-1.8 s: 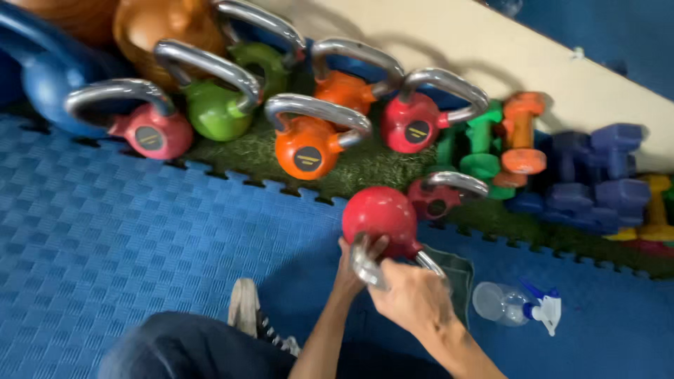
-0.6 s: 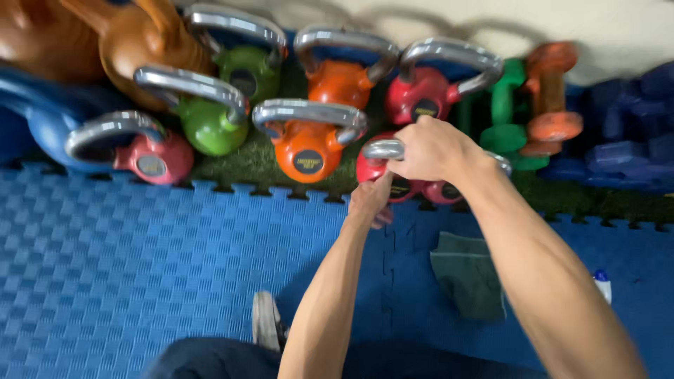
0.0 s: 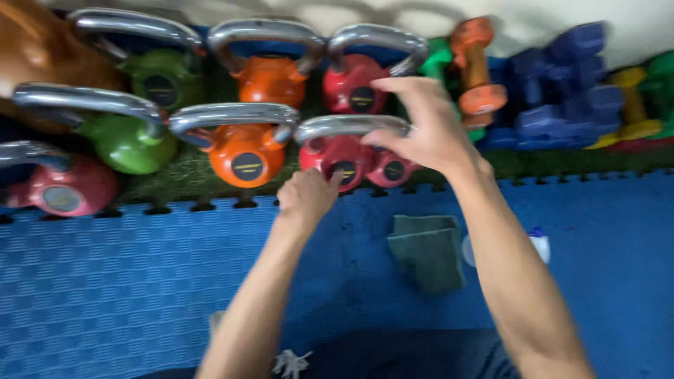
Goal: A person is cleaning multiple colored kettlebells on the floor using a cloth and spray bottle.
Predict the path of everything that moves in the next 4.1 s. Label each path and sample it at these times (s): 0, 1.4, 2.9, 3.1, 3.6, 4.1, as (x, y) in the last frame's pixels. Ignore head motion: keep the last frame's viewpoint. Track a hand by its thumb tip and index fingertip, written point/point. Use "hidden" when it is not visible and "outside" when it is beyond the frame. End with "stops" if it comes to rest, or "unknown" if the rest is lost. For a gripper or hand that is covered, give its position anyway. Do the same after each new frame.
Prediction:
orange kettlebell with chrome handle: (244, 148) (244, 148) (244, 148) (244, 148) (246, 164) (246, 173)
green cloth: (428, 252) (428, 252) (428, 252) (428, 252) (417, 246) (413, 240)
left hand: (342, 181)/(315, 188) (367, 123)/(372, 121) (343, 127)/(375, 74) (239, 136)/(236, 73) (265, 171)/(246, 145) (277, 221)/(258, 232)
right hand: (367, 142)/(375, 87) (422, 163)/(415, 151) (408, 168)/(411, 132) (425, 175)/(446, 135) (398, 274)/(418, 230) (401, 266)/(413, 221)

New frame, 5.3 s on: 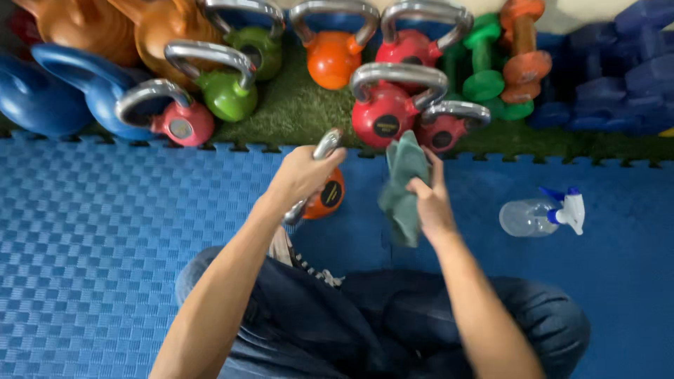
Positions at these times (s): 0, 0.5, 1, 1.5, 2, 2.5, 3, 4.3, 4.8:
orange kettlebell with chrome handle: (319, 187) (271, 173) (279, 170) (274, 170) (286, 177) (329, 213) (337, 221) (337, 211) (345, 193)
green cloth: (404, 187) (299, 178) (314, 168) (303, 163) (361, 185) (354, 176) (317, 182) (396, 203) (384, 184)
left hand: (344, 162)/(330, 183) (272, 143)/(255, 172) (259, 140)/(247, 165) (237, 140)/(229, 173) (275, 157)/(268, 163) (366, 265)/(360, 259) (370, 283)/(371, 279) (355, 277)/(353, 267) (361, 210)/(351, 189)
right hand: (409, 194)/(420, 155) (277, 185)/(281, 168) (318, 158)/(323, 156) (299, 156)/(302, 144) (371, 153)/(371, 156) (357, 174)/(354, 159) (309, 180)/(317, 192) (399, 202)/(393, 210) (402, 183)/(387, 175)

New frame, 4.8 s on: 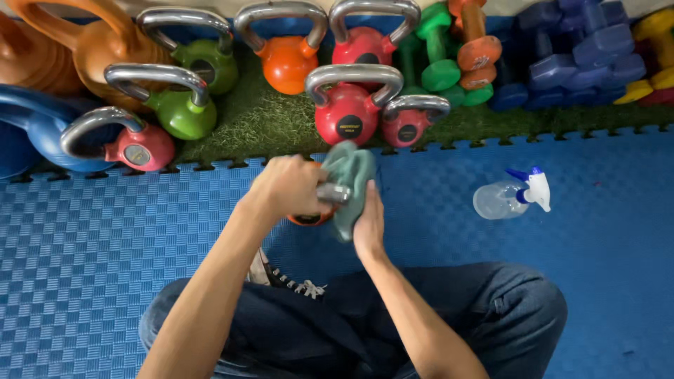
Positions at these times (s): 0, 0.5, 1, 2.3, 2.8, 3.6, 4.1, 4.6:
orange kettlebell with chrome handle: (311, 202) (303, 195) (295, 198) (310, 191) (317, 197) (310, 184) (310, 184) (299, 195)
green cloth: (351, 187) (339, 172) (284, 168) (271, 171) (306, 166) (307, 198) (354, 257) (312, 259)
left hand: (330, 217)/(318, 196) (303, 201)/(280, 133) (265, 193)/(265, 187) (259, 183)/(286, 198) (294, 189)/(295, 169) (396, 206)/(394, 193) (377, 297)/(384, 263) (241, 188)/(245, 160)
right hand: (367, 185)/(353, 178) (336, 199)/(348, 163) (310, 198)/(291, 164) (346, 188)/(346, 186) (357, 191)/(358, 193) (412, 172)/(404, 160) (398, 215)/(405, 185) (281, 205)/(298, 169)

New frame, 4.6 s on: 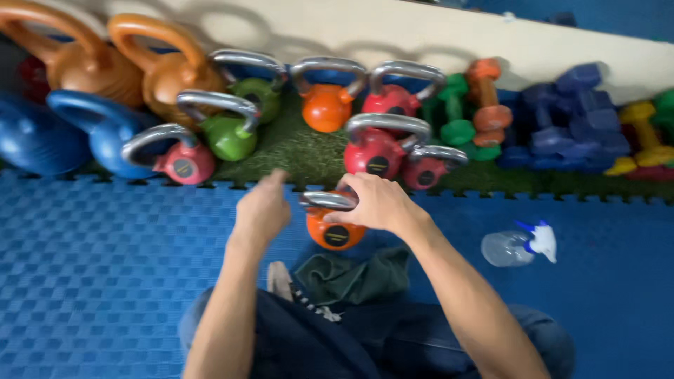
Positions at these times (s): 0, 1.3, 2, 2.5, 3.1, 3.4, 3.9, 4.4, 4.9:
orange kettlebell with chrome handle: (335, 221) (309, 216) (326, 214) (344, 218) (302, 198) (313, 195) (325, 203) (293, 197) (332, 183)
left hand: (280, 209)/(287, 184) (302, 272)/(284, 272) (346, 262)/(342, 236) (342, 255)/(353, 259) (317, 216)/(308, 208) (312, 206)/(315, 184) (291, 220)/(312, 211) (296, 258)/(298, 234) (313, 186)/(315, 197)
right hand: (325, 226)/(340, 197) (298, 249)/(304, 252) (339, 224)/(346, 225) (347, 269)/(352, 262) (300, 187)/(304, 186) (324, 187)/(324, 181) (312, 242)/(308, 219) (306, 218)/(292, 221) (323, 212)/(339, 209)

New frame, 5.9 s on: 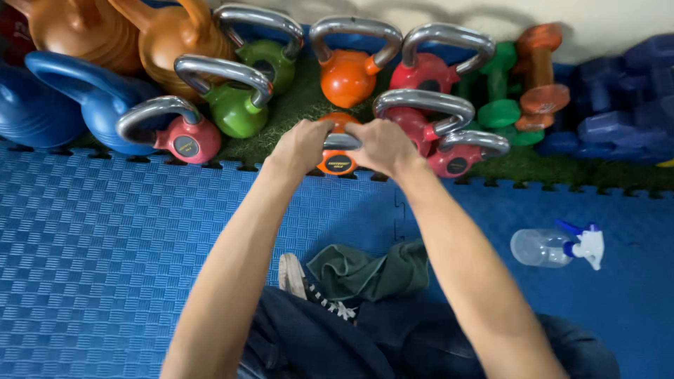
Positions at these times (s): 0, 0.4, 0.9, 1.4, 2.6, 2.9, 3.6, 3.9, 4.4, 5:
red kettlebell with chrome handle: (411, 125) (411, 125) (411, 125) (411, 125) (403, 134) (403, 137) (410, 134) stops
orange kettlebell with chrome handle: (337, 146) (317, 143) (330, 122) (320, 98) (348, 114) (355, 117) (356, 87) stops
green cloth: (369, 273) (369, 273) (369, 273) (369, 273) (369, 273) (369, 273) (375, 271) (387, 258) (423, 281) (436, 262)
left hand: (318, 153)/(333, 140) (296, 172)/(295, 159) (320, 111)/(326, 106) (297, 90)/(309, 94) (366, 118)/(347, 90) (368, 115)/(347, 92) (362, 296)/(352, 256) (360, 269)/(360, 252) (419, 296)/(444, 285) (420, 165)/(457, 149)
right hand: (340, 160)/(345, 143) (317, 150)/(308, 146) (344, 105)/(357, 100) (327, 109)/(342, 93) (401, 121)/(407, 96) (400, 120)/(406, 96) (387, 282)/(383, 247) (414, 256)/(412, 245) (392, 301)/(413, 243) (428, 278)/(429, 257)

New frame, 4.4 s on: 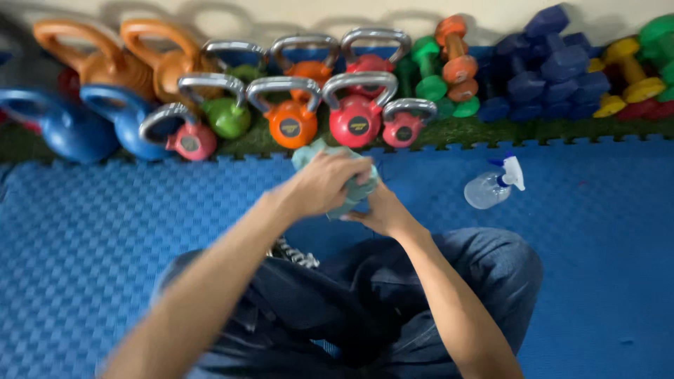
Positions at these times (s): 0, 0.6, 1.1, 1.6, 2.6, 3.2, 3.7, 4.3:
green cloth: (345, 184) (334, 153) (349, 114) (312, 114) (314, 115) (323, 125) (316, 80) (306, 169)
left hand: (346, 197)/(361, 184) (317, 95)/(344, 85) (351, 98)/(365, 72) (257, 84)/(252, 77) (313, 118)/(312, 119) (316, 148)/(320, 122) (283, 86)/(282, 76) (287, 203)/(291, 201)
right hand: (340, 220)/(352, 176) (343, 176)/(348, 168) (349, 155)/(354, 143) (374, 133)/(379, 121) (335, 126)/(340, 108) (339, 121)/(337, 107) (375, 93)/(371, 74) (351, 182)/(349, 187)

